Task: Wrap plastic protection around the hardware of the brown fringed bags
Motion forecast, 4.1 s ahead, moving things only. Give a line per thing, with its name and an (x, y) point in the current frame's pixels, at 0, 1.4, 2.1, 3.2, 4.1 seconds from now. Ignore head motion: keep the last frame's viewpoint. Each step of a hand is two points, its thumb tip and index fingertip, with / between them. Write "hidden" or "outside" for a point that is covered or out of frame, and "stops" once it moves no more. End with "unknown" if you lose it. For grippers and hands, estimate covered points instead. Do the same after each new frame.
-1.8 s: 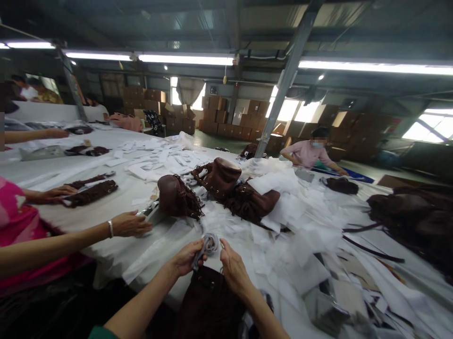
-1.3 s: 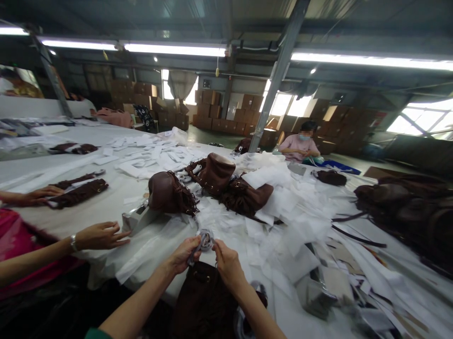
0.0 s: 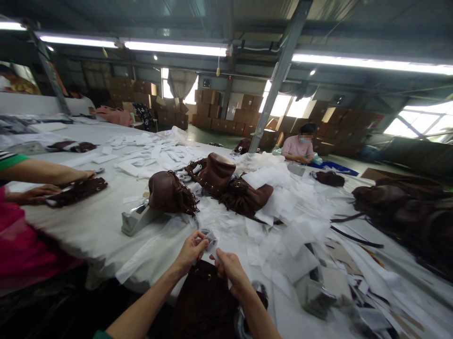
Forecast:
left hand: (209, 239)/(203, 239) (211, 239)/(206, 240) (217, 244)/(212, 243) (217, 245)/(214, 243) (213, 247)/(209, 249)
right hand: (218, 245)/(212, 259) (213, 246)/(211, 251) (219, 244)/(217, 244) (217, 250)/(214, 254) (217, 248)/(215, 250)

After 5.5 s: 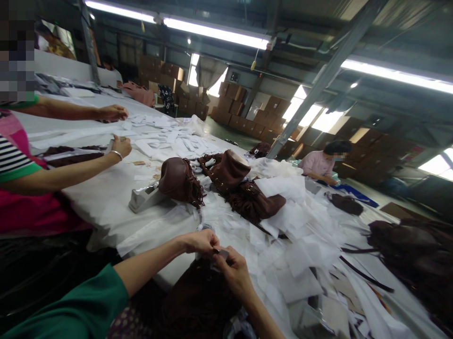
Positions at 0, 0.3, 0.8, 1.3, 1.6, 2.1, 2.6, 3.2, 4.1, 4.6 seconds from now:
left hand: (215, 257)/(214, 254) (220, 258)/(219, 255) (222, 261)/(228, 254) (228, 246)/(227, 252) (227, 250)/(222, 256) (226, 243)/(227, 259) (224, 246)/(223, 256) (224, 255)/(220, 258) (225, 237)/(220, 247) (224, 234)/(218, 242)
right hand: (217, 254)/(213, 250) (223, 244)/(222, 253) (223, 242)/(219, 244) (228, 239)/(228, 231) (228, 251)/(224, 238) (226, 264)/(226, 252) (218, 263)/(222, 253) (227, 245)/(226, 228) (228, 251)/(219, 243) (228, 240)/(222, 252)

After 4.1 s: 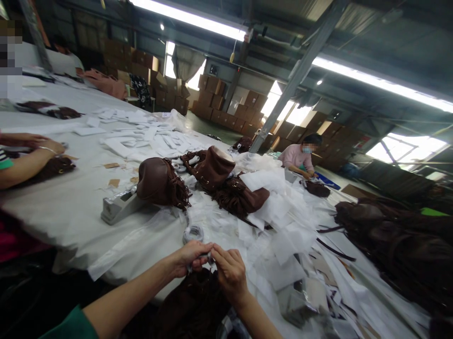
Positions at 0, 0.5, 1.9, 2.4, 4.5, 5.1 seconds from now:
coiled plastic-wrapped strap: (197, 240) (201, 237) (205, 236) (207, 239) (222, 254) (223, 256)
left hand: (214, 243)/(209, 254) (213, 240)/(207, 248) (212, 237)/(208, 245) (222, 242)/(220, 245) (230, 264)/(222, 269) (233, 265)/(225, 275)
right hand: (218, 258)/(208, 251) (218, 246)/(212, 259) (217, 244)/(212, 251) (223, 241)/(218, 256) (335, 308)/(329, 309) outside

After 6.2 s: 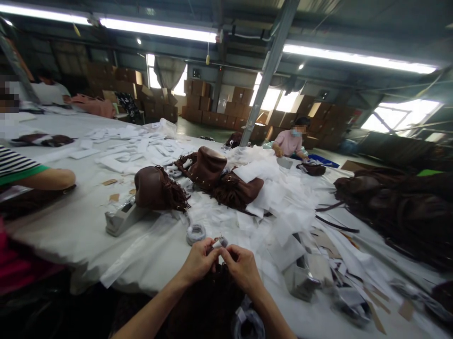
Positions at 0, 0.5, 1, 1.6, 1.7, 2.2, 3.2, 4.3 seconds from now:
left hand: (222, 248)/(220, 252) (221, 245)/(219, 250) (217, 236)/(214, 248) (216, 240)/(222, 248) (214, 238)/(220, 244) (207, 238)/(211, 238) (213, 245)/(208, 241) (215, 232)/(214, 240)
right hand: (221, 248)/(222, 259) (220, 244)/(222, 258) (221, 244)/(218, 248) (224, 247)/(218, 247) (226, 243)/(220, 244) (212, 246)/(209, 239) (205, 249)/(206, 241) (220, 238)/(217, 243)

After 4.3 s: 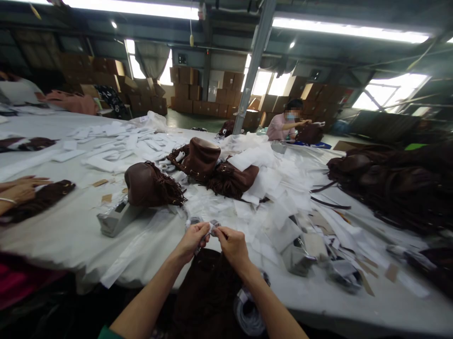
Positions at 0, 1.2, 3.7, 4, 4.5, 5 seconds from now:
coiled plastic-wrapped strap: (202, 226) (192, 214) (177, 250) stops
white foam wrapping sheet: hidden hidden (311, 261) (231, 282) (220, 268) (214, 262)
left hand: (211, 223)/(211, 231) (183, 207)/(180, 212) (215, 243)/(219, 245) (217, 233)/(220, 238) (222, 257)/(221, 253) (211, 246)/(210, 253)
right hand: (217, 229)/(214, 234) (269, 242)/(266, 238) (309, 267)/(302, 257) (244, 277)/(239, 269) (223, 253)/(222, 257) (220, 249)/(221, 247)

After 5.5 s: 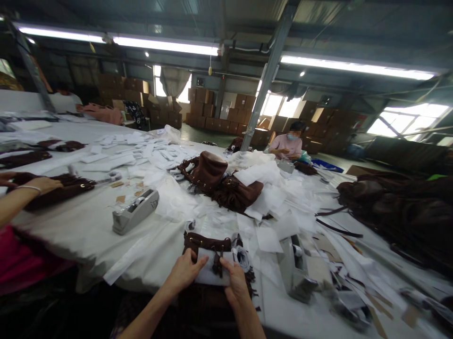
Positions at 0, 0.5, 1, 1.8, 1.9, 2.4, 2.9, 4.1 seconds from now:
white foam wrapping sheet: (212, 267) (214, 265) (214, 258) (211, 265) (211, 265) (208, 253) (207, 256) (207, 264)
left hand: (207, 256)/(200, 259) (217, 255)/(217, 257) (217, 254)/(216, 255) (214, 253)/(213, 255) (213, 254)/(212, 253) (215, 252)/(215, 255) (209, 252)/(211, 248) (208, 257)/(209, 261)
right hand: (221, 256)/(221, 255) (219, 258)/(219, 255) (222, 262)/(216, 254) (212, 250)/(212, 256) (212, 250)/(213, 257) (214, 246)/(212, 253) (209, 246)/(211, 254) (212, 252)/(212, 262)

